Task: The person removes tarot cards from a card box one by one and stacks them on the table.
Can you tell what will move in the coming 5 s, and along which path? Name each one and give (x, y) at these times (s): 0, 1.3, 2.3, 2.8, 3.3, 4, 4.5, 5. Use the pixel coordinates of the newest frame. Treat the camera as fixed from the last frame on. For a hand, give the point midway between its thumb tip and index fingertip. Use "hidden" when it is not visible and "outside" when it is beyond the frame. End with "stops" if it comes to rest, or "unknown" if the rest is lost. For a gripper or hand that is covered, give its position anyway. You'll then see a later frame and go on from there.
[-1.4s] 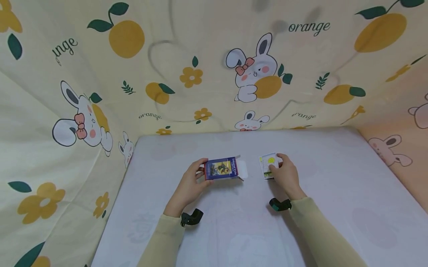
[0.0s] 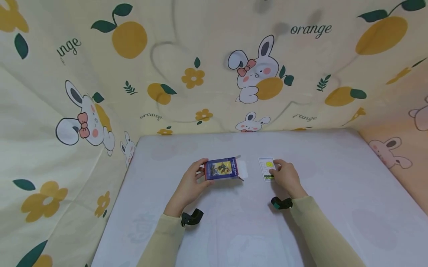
black illustrated tarot card: hidden hidden hidden hidden (243, 170) (247, 168) (249, 168) (251, 171)
right hand: (276, 166) (249, 161) (245, 170) (245, 171) (246, 168) (254, 163) (260, 162) (255, 166)

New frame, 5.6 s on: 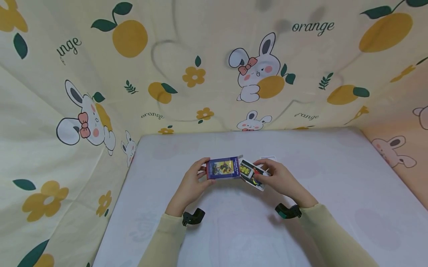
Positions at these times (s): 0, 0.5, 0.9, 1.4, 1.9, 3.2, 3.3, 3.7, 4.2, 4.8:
black illustrated tarot card: (255, 174) (260, 170) (271, 164) (272, 166) (271, 165) (272, 165) (272, 166) (271, 166) (271, 167) (274, 164)
right hand: (257, 170) (266, 163) (279, 157) (280, 159) (277, 159) (281, 166) (280, 166) (280, 166) (279, 162) (259, 158)

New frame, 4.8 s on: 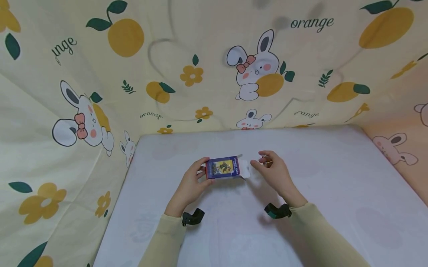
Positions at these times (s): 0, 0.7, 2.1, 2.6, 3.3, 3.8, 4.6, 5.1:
blue tarot card box: (223, 168) (226, 170) (226, 177) (225, 174) (225, 172) stops
white card with dark figure: hidden hidden (248, 179) (250, 175) (253, 173) (253, 175) (257, 175) (267, 164)
left hand: (216, 169) (219, 171) (219, 177) (217, 174) (218, 173) (216, 174) stops
right hand: (259, 157) (248, 165) (247, 173) (249, 168) (253, 168) (252, 170) (261, 171) (275, 161)

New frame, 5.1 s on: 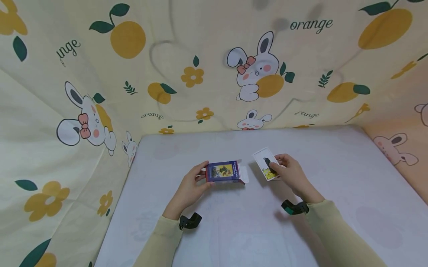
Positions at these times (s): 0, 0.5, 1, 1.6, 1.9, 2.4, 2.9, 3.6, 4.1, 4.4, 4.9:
blue tarot card box: (223, 171) (223, 172) (223, 172) (223, 172) (223, 172) (218, 166) (216, 166) (217, 167) (220, 168) stops
right hand: (275, 161) (282, 161) (281, 162) (280, 162) (281, 163) (282, 165) (282, 166) (283, 164) (260, 162) (250, 165) (242, 166)

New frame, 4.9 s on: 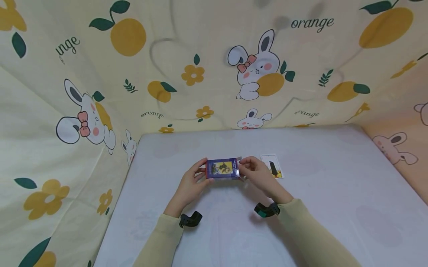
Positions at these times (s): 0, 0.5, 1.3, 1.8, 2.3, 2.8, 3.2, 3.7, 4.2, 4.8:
card with red and yellow figure: hidden hidden (244, 170) (245, 170) (249, 168) (253, 170) (253, 174) (262, 169) (272, 163) (271, 164)
right hand: (242, 165) (244, 168) (245, 170) (249, 165) (256, 163) (261, 164) (259, 170) (270, 167) (281, 158) (283, 161)

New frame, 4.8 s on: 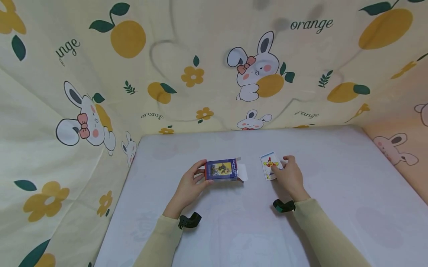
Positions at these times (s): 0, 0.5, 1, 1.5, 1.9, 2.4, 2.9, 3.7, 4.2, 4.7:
right hand: (283, 162) (283, 165) (282, 166) (271, 160) (252, 164) (245, 169) (244, 172) (245, 172) (246, 169) (248, 167)

